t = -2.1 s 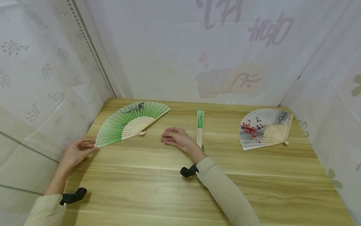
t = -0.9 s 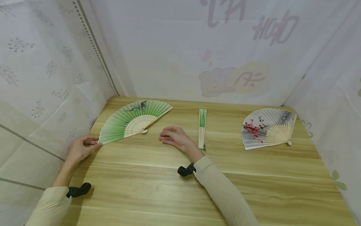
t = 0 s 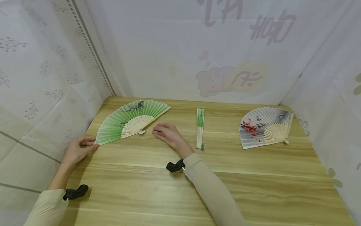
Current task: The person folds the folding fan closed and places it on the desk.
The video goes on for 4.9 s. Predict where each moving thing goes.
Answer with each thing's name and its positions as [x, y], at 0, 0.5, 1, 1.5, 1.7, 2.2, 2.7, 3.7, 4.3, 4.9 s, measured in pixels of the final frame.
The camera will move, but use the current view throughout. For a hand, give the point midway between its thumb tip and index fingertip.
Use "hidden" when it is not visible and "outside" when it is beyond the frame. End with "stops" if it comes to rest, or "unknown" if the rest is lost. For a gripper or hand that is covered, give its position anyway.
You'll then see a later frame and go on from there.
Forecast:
green folding fan with bamboo ribs: [131, 119] [132, 118] [132, 118] [132, 118] [132, 118] [132, 118] [132, 118] [131, 113] [136, 106] [141, 100]
left hand: [90, 143] [91, 142] [90, 143] [90, 143] [90, 143] [90, 144] [89, 146] [89, 145] [94, 141] [100, 139]
right hand: [151, 126] [148, 125] [146, 123] [143, 123] [142, 123] [142, 123] [142, 124] [143, 121] [147, 116] [152, 111]

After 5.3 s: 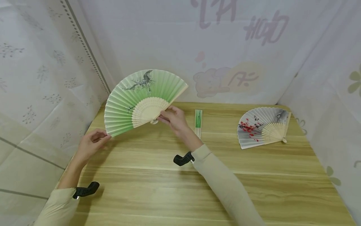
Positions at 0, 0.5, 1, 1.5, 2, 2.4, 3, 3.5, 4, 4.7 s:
green folding fan with bamboo ribs: [145, 99] [159, 95] [175, 95] [186, 100] [193, 103] [199, 104] [199, 106] [198, 108] stops
left hand: [103, 137] [114, 131] [127, 124] [136, 121] [143, 119] [150, 117] [150, 119] [150, 118] [151, 117] [153, 114]
right hand: [156, 110] [170, 107] [186, 111] [196, 117] [206, 119] [212, 120] [212, 122] [211, 124] stops

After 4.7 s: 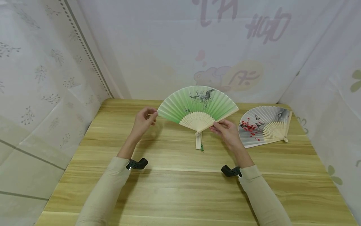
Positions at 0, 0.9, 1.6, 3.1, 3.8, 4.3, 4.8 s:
green folding fan with bamboo ribs: [198, 110] [197, 112] [195, 113] [192, 114] [191, 116] stops
left hand: [152, 113] [156, 109] [160, 107] [166, 98] [170, 97] stops
right hand: [210, 123] [207, 123] [204, 123] [197, 121] [194, 122] [191, 122] [192, 123]

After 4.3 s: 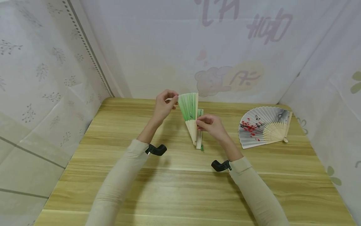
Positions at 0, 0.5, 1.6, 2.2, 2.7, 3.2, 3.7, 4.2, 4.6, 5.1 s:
green folding fan with bamboo ribs: [190, 117] [191, 117] [190, 120] [190, 120] [189, 121] [190, 121] [190, 122] [191, 123] [193, 125] [193, 126]
left hand: [173, 96] [173, 97] [175, 97] [176, 97] [175, 98] [174, 100] [176, 99] [182, 107] [183, 111] [184, 110]
right hand: [192, 122] [192, 123] [190, 125] [189, 126] [189, 127] [191, 127] [189, 126] [188, 128] stops

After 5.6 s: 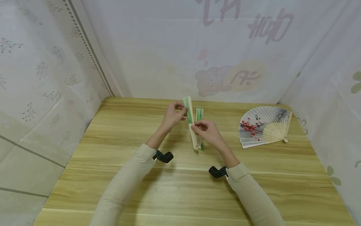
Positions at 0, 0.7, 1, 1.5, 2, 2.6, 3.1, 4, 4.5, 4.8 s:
green folding fan with bamboo ribs: [191, 122] [189, 123] [184, 124] [176, 127] [174, 129] [174, 130] [173, 131] stops
left hand: [182, 108] [182, 124] [177, 126] [169, 129] [167, 132] [167, 133] [166, 134] [165, 135] [164, 131] [168, 134]
right hand: [188, 127] [186, 125] [182, 127] [174, 131] [171, 132] [172, 133] [170, 134] [170, 135] [178, 131] [193, 130]

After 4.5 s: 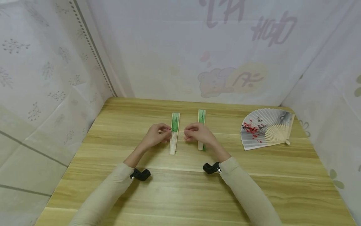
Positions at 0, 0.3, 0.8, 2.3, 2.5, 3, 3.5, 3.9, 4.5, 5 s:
left hand: [166, 132] [170, 134] [177, 134] [229, 144] [234, 147] [240, 150] stops
right hand: [180, 132] [195, 131] [213, 131] [271, 135] [276, 135] [283, 134] [286, 135] [286, 135] [290, 133] [298, 132]

